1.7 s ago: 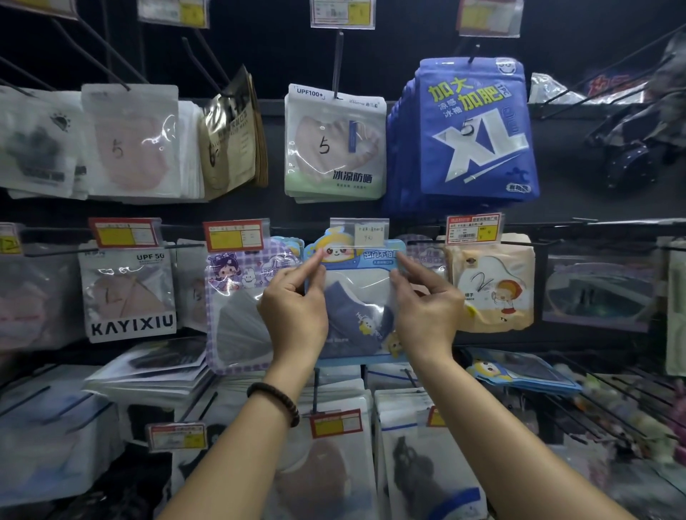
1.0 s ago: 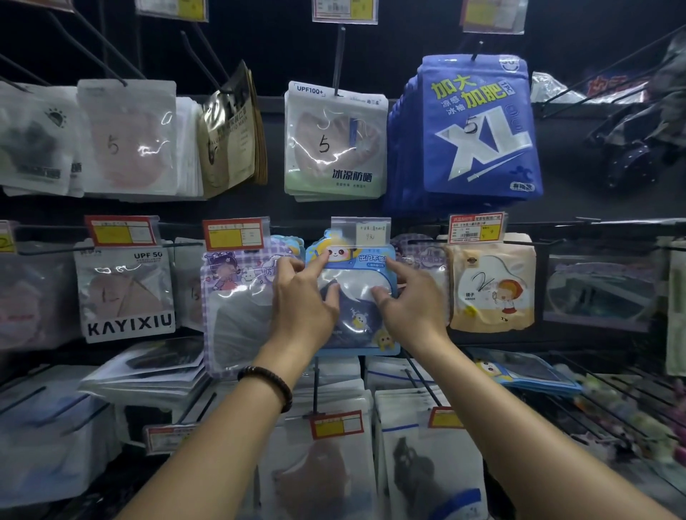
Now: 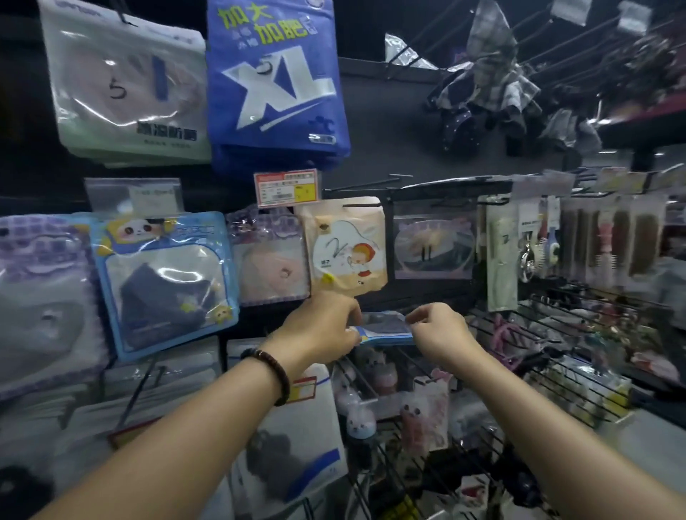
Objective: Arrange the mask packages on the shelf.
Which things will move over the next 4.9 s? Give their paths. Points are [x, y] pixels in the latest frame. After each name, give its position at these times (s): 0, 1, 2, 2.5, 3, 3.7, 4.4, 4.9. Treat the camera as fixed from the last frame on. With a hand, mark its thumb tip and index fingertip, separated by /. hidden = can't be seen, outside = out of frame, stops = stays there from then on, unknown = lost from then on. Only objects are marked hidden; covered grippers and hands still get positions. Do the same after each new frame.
stack of blue cartoon mask packages: [384, 327] [399, 325] [394, 327] [404, 323] [370, 363] [262, 422] [249, 416] [285, 420]
left hand: [361, 334]/[361, 325] [370, 340]/[384, 327] [364, 343]/[390, 324] [374, 352]/[366, 297] [319, 367]/[302, 342] [235, 385]/[235, 369] [220, 393]/[215, 375] [231, 400]/[221, 378]
right hand: [423, 331]/[405, 325] [424, 321]/[425, 324] [407, 319]/[405, 323] [429, 348]/[425, 341] [400, 406]/[401, 384] [305, 412]/[367, 366] [290, 411]/[319, 393] [307, 441]/[313, 406]

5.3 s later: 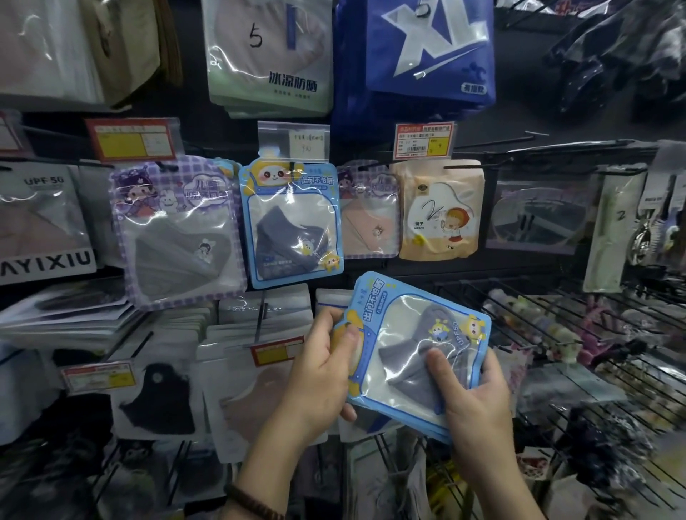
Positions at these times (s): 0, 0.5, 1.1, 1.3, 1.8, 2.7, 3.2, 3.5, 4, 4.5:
stack of blue cartoon mask packages: [409, 355] [410, 362] [414, 367] [416, 367] [381, 331] [309, 252] [294, 221] stops
left hand: [351, 327]/[359, 334] [343, 332]/[338, 346] [342, 344]/[357, 345] [344, 343]/[349, 351] [352, 277]/[346, 279] [263, 191]/[273, 196] [252, 159]/[265, 170] [249, 156]/[257, 182] [250, 163]/[256, 190] [253, 156]/[251, 187]
right hand: [430, 356]/[441, 341] [440, 362]/[450, 339] [450, 365]/[467, 321] [454, 371]/[470, 323] [385, 283]/[400, 260] [318, 191]/[321, 193] [314, 166]/[312, 166] [314, 165]/[314, 168] [310, 168]/[314, 174] [315, 167]/[312, 167]

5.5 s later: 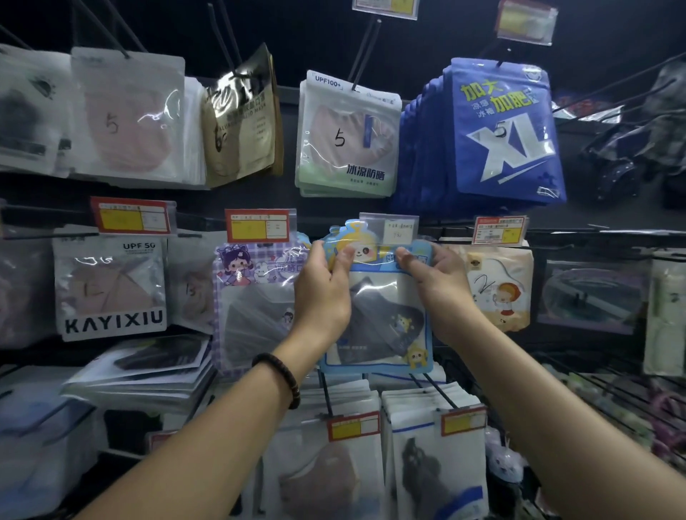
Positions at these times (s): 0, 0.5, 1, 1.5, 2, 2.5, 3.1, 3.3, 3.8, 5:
stack of blue cartoon mask packages: [377, 302] [390, 299] [392, 305] [378, 301] stops
purple checkered package with gray mask: [260, 309] [260, 309] [260, 309] [260, 309] [260, 309] [260, 309] [265, 306] [263, 307] [256, 318] [478, 339]
left hand: [348, 240]/[343, 259] [349, 234]/[346, 258] [350, 241]/[350, 261] [350, 246]/[330, 273] [345, 259]/[312, 270] [246, 314]/[229, 304] [235, 315]/[228, 292] [224, 303]/[222, 292] [202, 304]/[200, 294] [441, 327]/[430, 311]
right hand: [398, 249]/[394, 250] [398, 251]/[396, 249] [394, 253]/[392, 255] [390, 252]/[389, 256] [396, 267]/[422, 246] [287, 327]/[303, 300] [273, 326]/[295, 312] [272, 326]/[293, 319] [306, 312]/[314, 300] [525, 341]/[534, 330]

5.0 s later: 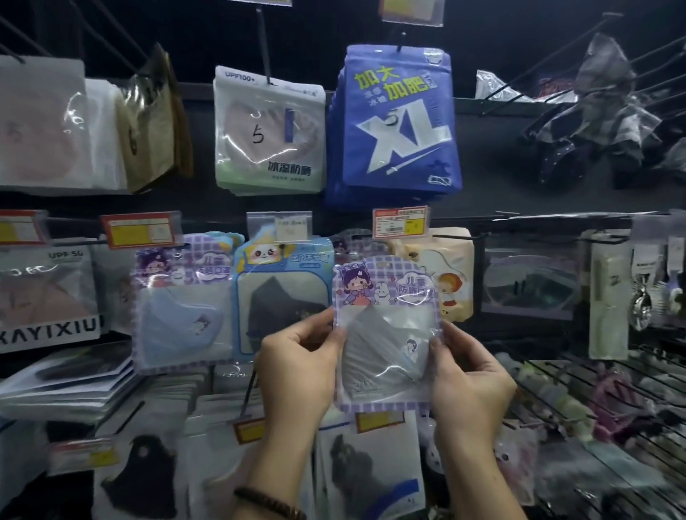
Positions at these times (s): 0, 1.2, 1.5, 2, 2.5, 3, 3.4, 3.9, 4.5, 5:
purple checkered package with gray mask: [386, 333] [386, 299] [379, 291] stops
purple checkered package with light blue mask: [183, 309] [183, 309] [183, 309] [183, 309] [184, 303] [181, 306] [174, 309] [151, 323] [256, 338] [371, 331]
left hand: [343, 323]/[334, 308] [351, 294]/[351, 277] [349, 292]/[344, 280] [234, 309]/[232, 311] [167, 335]/[148, 306] [150, 325]/[136, 303] [138, 323]/[119, 299] [88, 340]/[84, 315] [195, 377]/[192, 349] [321, 349]/[321, 329]
right hand: [433, 334]/[441, 322] [431, 295]/[438, 284] [422, 293]/[430, 283] [269, 331]/[267, 322] [173, 343]/[212, 309] [158, 347]/[215, 310] [165, 335]/[197, 312] [184, 327]/[194, 305] [300, 347]/[306, 330] [421, 347]/[425, 327]

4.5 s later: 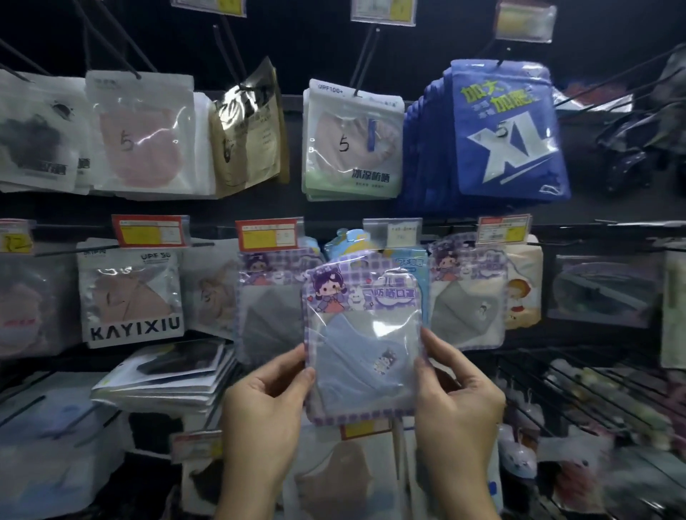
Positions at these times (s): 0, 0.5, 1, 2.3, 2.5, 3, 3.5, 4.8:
purple checkered package with light blue mask: [362, 339] [466, 334] [482, 304] [467, 299] stops
purple checkered package with gray mask: [273, 307] [273, 307] [273, 307] [273, 307] [273, 307] [285, 302] [277, 306] [255, 309]
left hand: [312, 374]/[311, 348] [424, 350]/[426, 331] [441, 322]/[435, 304] [376, 326]/[380, 329] [292, 326]/[295, 325] [264, 329]/[248, 312] [242, 319]/[237, 314] [216, 311]/[212, 300]
right hand: [417, 348]/[422, 332] [522, 351]/[527, 331] [542, 320]/[547, 302] [415, 335]/[415, 321] [333, 346]/[327, 331] [281, 350]/[327, 315] [285, 347]/[307, 332] [296, 326]/[300, 309]

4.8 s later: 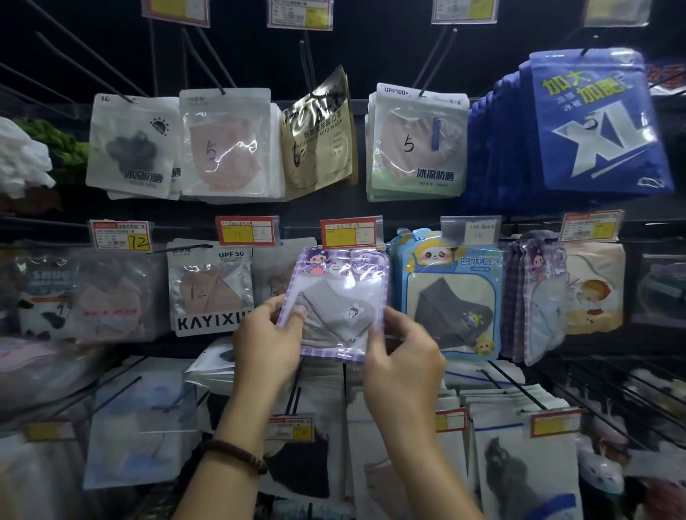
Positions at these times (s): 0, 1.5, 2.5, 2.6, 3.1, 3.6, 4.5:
purple checkered package with gray mask: [334, 303] [576, 328] [567, 304] [560, 305] [554, 301] stops
left hand: [299, 305]/[293, 295] [531, 346]/[521, 325] [530, 321]/[512, 300] [526, 322]/[507, 300] [521, 320]/[507, 302] [370, 303]/[372, 308] [333, 305]/[314, 287]
right hand: [376, 320]/[378, 304] [636, 363]/[645, 344] [623, 330]/[627, 314] [621, 330]/[625, 314] [590, 334]/[610, 307] [428, 351]/[422, 334] [354, 333]/[393, 302]

